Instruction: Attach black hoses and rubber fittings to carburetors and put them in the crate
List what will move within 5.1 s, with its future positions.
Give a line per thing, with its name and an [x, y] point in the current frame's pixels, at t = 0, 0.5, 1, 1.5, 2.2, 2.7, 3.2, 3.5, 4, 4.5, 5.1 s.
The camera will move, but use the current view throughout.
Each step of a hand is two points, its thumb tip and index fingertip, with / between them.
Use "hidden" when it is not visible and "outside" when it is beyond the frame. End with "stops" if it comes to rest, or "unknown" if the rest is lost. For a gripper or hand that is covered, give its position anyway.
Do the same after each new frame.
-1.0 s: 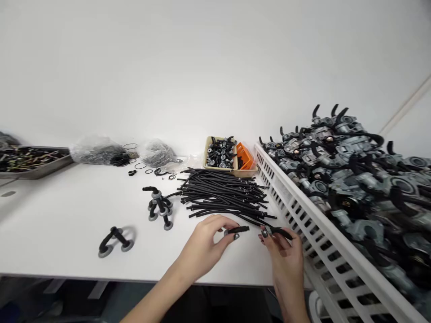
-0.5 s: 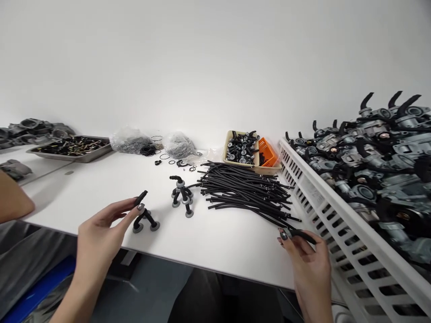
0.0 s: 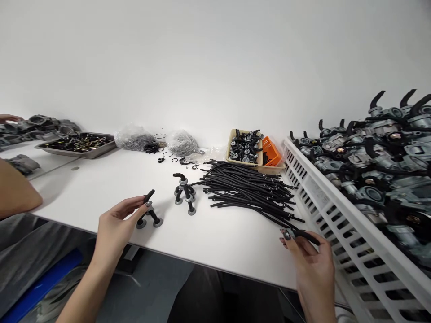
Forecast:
curved black hose with fitting: [305, 235] [305, 235] [305, 235] [305, 235] [304, 234] [304, 234] [304, 235] [304, 235] [304, 234] [300, 234] [285, 232]
left hand: [149, 202]/[145, 197] [151, 204]/[146, 199] [150, 204]/[147, 198] [150, 205]/[148, 198] [149, 205]/[147, 200] [146, 208]/[145, 201] [145, 210]/[143, 202] [144, 209]/[142, 201] [185, 239]/[192, 233] [256, 236]/[263, 231] [254, 239]/[262, 232]
right hand: [286, 234]/[303, 232] [286, 234]/[302, 232] [286, 233]/[302, 232] [286, 235]/[303, 231] [285, 235]/[301, 231] [285, 234]/[301, 231] [285, 235]/[302, 231] [286, 234]/[302, 231] [284, 235]/[301, 231] [281, 233]/[297, 228] [276, 234]/[289, 215]

